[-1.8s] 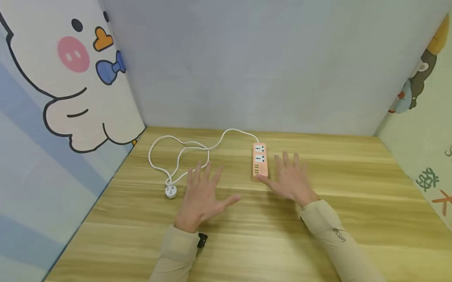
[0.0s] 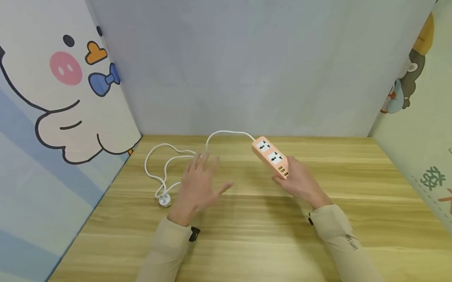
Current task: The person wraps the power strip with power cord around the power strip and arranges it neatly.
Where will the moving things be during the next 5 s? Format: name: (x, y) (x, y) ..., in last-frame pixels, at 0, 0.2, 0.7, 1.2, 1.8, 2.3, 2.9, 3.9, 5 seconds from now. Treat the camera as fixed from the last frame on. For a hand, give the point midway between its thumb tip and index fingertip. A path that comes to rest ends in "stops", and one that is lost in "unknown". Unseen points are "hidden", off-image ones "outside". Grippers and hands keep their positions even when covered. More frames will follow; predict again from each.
peach power strip with white cord: (272, 157) (274, 156) (284, 152) (294, 143) (278, 167) (265, 196) (250, 213) (261, 173) (276, 155)
left hand: (222, 168) (215, 152) (202, 141) (238, 175) (236, 183) (226, 169) (233, 170) (238, 177) (227, 186)
right hand: (271, 167) (272, 164) (279, 161) (289, 153) (273, 175) (264, 201) (255, 216) (262, 184) (276, 168)

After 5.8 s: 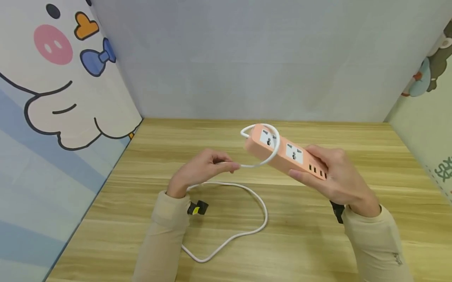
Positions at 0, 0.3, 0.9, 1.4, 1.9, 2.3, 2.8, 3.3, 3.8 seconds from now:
peach power strip with white cord: (289, 154) (284, 160) (276, 170) (270, 186) (264, 190) (267, 177) (272, 168) (273, 158) (277, 146)
left hand: (233, 167) (230, 166) (229, 161) (226, 158) (226, 158) (232, 158) (242, 162) (247, 167) (254, 170)
right hand: (288, 167) (284, 173) (277, 182) (274, 194) (270, 196) (272, 186) (278, 179) (274, 169) (279, 161)

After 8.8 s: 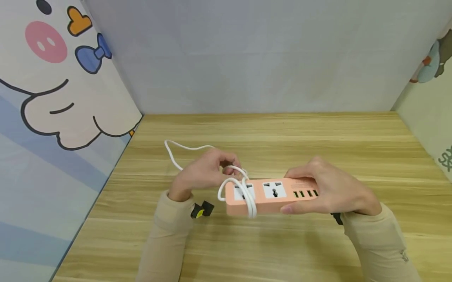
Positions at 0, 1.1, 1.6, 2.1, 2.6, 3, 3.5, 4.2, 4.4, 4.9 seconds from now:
peach power strip with white cord: (273, 194) (278, 198) (282, 194) (279, 195) (272, 190) (272, 176) (270, 170) (270, 166) (266, 169) (266, 167)
left hand: (236, 176) (236, 178) (228, 174) (227, 169) (233, 165) (238, 163) (235, 164) (228, 149) (224, 146) (236, 150)
right hand: (278, 200) (288, 202) (289, 203) (287, 201) (281, 198) (280, 188) (280, 182) (279, 177) (276, 181) (274, 179)

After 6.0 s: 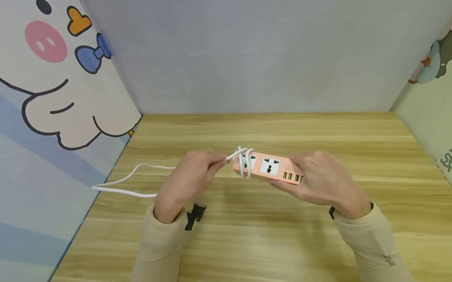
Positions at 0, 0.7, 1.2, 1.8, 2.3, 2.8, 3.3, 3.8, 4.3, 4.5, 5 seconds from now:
peach power strip with white cord: (268, 168) (272, 153) (268, 151) (271, 150) (273, 149) (274, 144) (267, 146) (271, 144) (273, 140) stops
left hand: (224, 164) (230, 139) (227, 133) (231, 137) (231, 139) (244, 141) (242, 157) (236, 155) (230, 134) (236, 138) (239, 143)
right hand: (278, 178) (281, 165) (277, 159) (282, 165) (283, 162) (284, 158) (278, 161) (280, 157) (284, 158) stops

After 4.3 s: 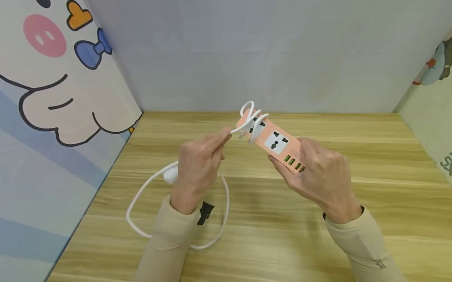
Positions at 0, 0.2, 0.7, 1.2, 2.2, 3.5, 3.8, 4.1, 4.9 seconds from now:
peach power strip with white cord: (273, 142) (275, 141) (274, 142) (274, 142) (277, 139) (278, 139) (283, 136) (283, 137) (332, 114)
left hand: (229, 135) (235, 138) (238, 144) (238, 144) (245, 157) (239, 146) (245, 147) (245, 153) (239, 164)
right hand: (284, 160) (284, 159) (284, 158) (283, 159) (284, 156) (285, 157) (288, 155) (289, 154) (329, 138)

